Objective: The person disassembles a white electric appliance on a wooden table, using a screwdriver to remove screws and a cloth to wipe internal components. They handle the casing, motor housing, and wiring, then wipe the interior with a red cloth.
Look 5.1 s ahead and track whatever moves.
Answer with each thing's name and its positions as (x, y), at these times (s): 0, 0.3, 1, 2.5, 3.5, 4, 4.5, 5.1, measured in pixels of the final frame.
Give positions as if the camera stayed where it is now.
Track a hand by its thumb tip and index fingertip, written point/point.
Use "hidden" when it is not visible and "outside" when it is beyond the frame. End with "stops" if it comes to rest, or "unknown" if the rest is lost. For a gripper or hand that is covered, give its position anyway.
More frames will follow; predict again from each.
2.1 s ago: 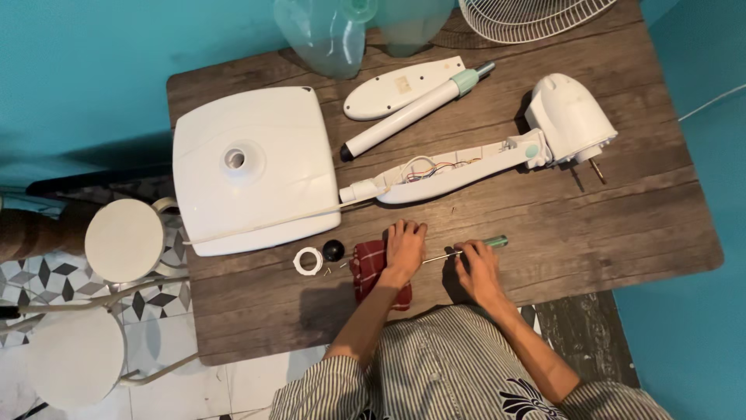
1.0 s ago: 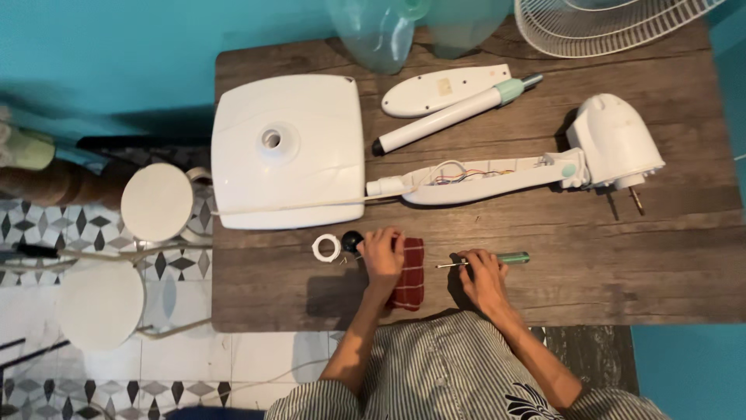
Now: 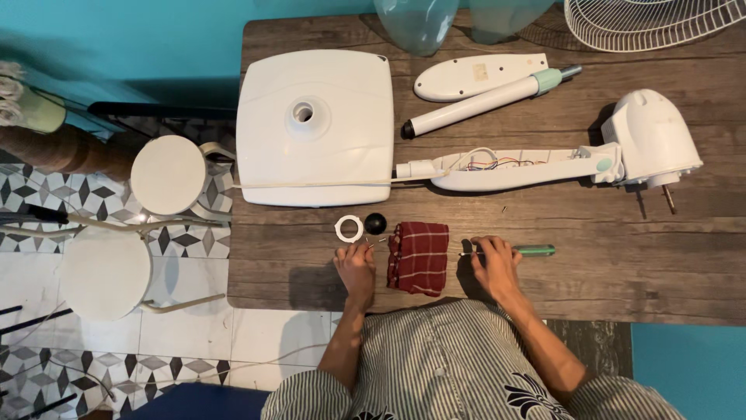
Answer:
left hand: (371, 249)/(368, 244) (379, 238)/(376, 234) (441, 226)/(440, 214) (377, 243)/(374, 235) (326, 250)/(323, 244) (335, 244)/(331, 238) (372, 236)/(368, 228) (435, 235)/(432, 226)
right hand: (474, 256)/(473, 240) (481, 254)/(481, 238) (513, 218)/(518, 208) (417, 233)/(417, 223) (368, 240)/(363, 232) (368, 237)/(367, 229) (433, 227)/(435, 218) (516, 253)/(517, 228)

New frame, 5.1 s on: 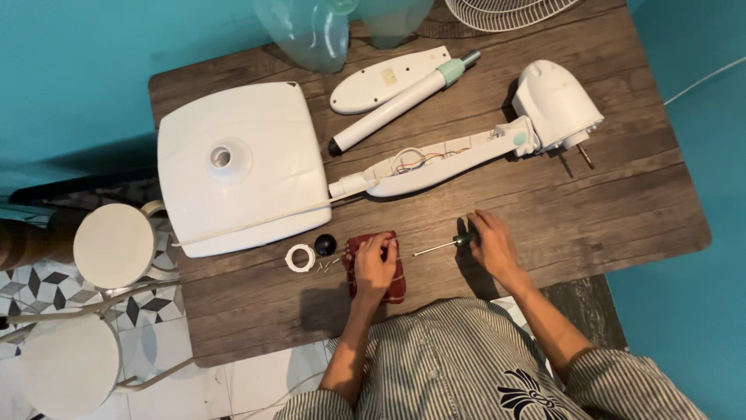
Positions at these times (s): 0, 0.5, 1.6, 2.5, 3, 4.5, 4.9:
green-handled screwdriver: (460, 240) (467, 238) (479, 188) (476, 148) (479, 154) (484, 175) (486, 154)
white fan neck with motor housing: (473, 150) (473, 150) (473, 150) (476, 158) (480, 161) (481, 170) (481, 170)
left hand: (393, 244)/(389, 236) (410, 241)/(406, 233) (414, 193)/(407, 185) (423, 200)/(405, 152) (426, 211)/(402, 156) (429, 215)/(411, 168) (428, 215)/(418, 176)
right hand: (476, 238)/(470, 214) (483, 244)/(475, 230) (483, 204)/(489, 188) (469, 168)/(480, 151) (471, 173)/(486, 160) (475, 191)/(484, 169) (471, 182)/(490, 151)

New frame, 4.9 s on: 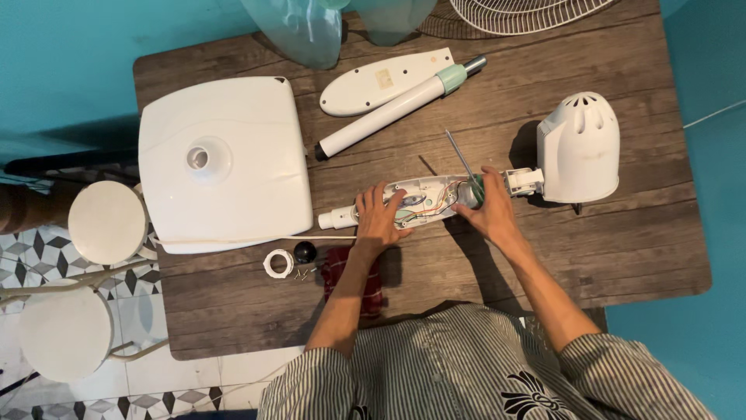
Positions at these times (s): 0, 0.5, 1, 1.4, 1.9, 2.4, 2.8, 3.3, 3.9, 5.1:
green-handled screwdriver: (473, 180) (473, 178) (479, 181) (478, 182) (469, 183) (469, 184) (455, 184) (438, 183) (438, 182) (430, 183)
left hand: (411, 233)/(402, 192) (413, 232)/(405, 211) (418, 234)/(410, 211) (412, 213)/(407, 209) (410, 207)/(403, 209) (404, 209)/(392, 176) stops
right hand: (455, 206)/(479, 176) (472, 197)/(479, 173) (478, 205)/(485, 180) (479, 205)/(486, 182) (477, 202)/(485, 183) (485, 192)/(500, 179) (451, 188)/(463, 175) (431, 187)/(443, 172) (426, 186)/(439, 175) (414, 184)/(446, 186)

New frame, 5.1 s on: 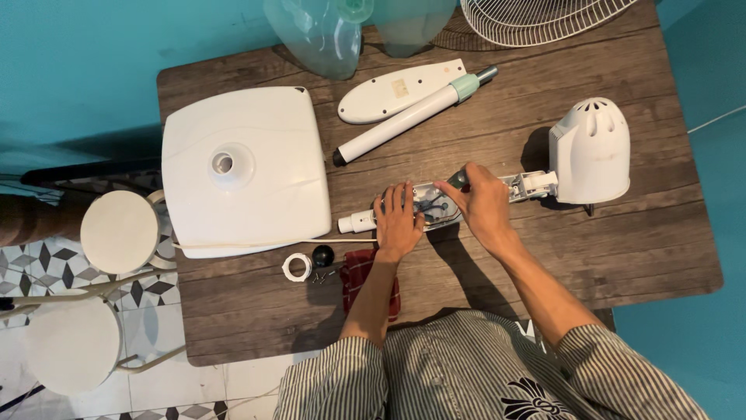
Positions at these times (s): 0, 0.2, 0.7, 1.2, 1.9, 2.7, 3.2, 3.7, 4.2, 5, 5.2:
green-handled screwdriver: (452, 183) (454, 182) (453, 183) (447, 182) (446, 181) (433, 189) (438, 188) stops
right hand: (437, 184)/(468, 186) (439, 180)/(469, 185) (437, 181)/(466, 185) (427, 185)/(443, 173) (440, 187)/(451, 166) (422, 199)/(443, 188) (428, 200)/(443, 186) (440, 204)/(429, 170) (428, 193)/(431, 169) (435, 195)/(432, 177) (428, 196)/(434, 179)

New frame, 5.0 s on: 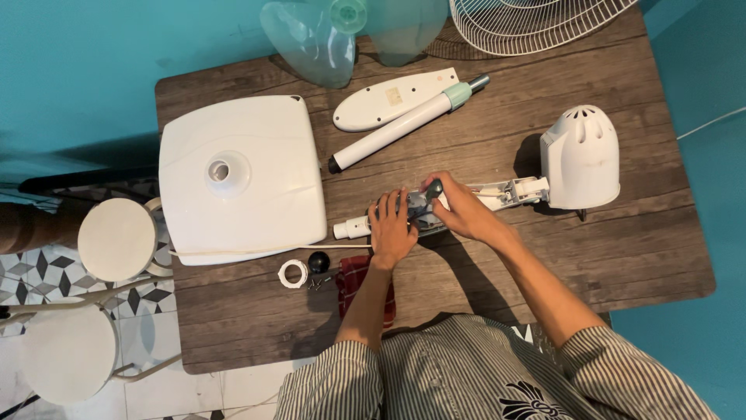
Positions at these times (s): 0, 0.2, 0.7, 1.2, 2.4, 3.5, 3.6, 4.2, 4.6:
right hand: (430, 201)/(427, 184) (422, 202)/(428, 185) (425, 203)/(420, 171) (434, 205)/(422, 183) (424, 196)/(425, 178) (426, 198)/(422, 171) (427, 199)/(424, 162) (425, 200)/(423, 180) (430, 198)/(425, 160)

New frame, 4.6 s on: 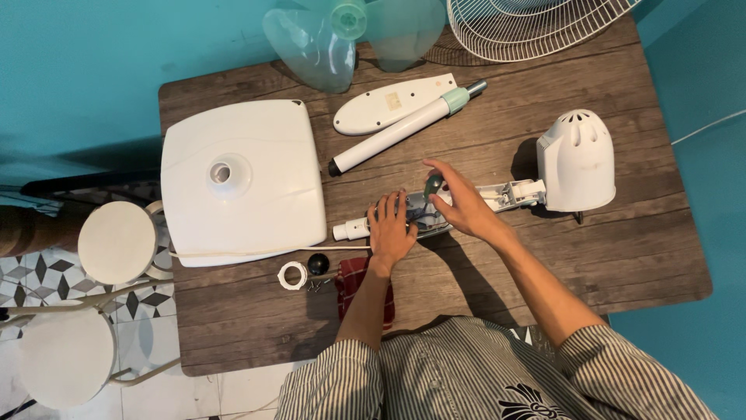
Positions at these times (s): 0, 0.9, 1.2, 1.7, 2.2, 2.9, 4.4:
right hand: (430, 199)/(424, 161) (431, 199)/(426, 167) (437, 203)/(429, 182) (431, 200)/(424, 165) (423, 201)/(424, 184) stops

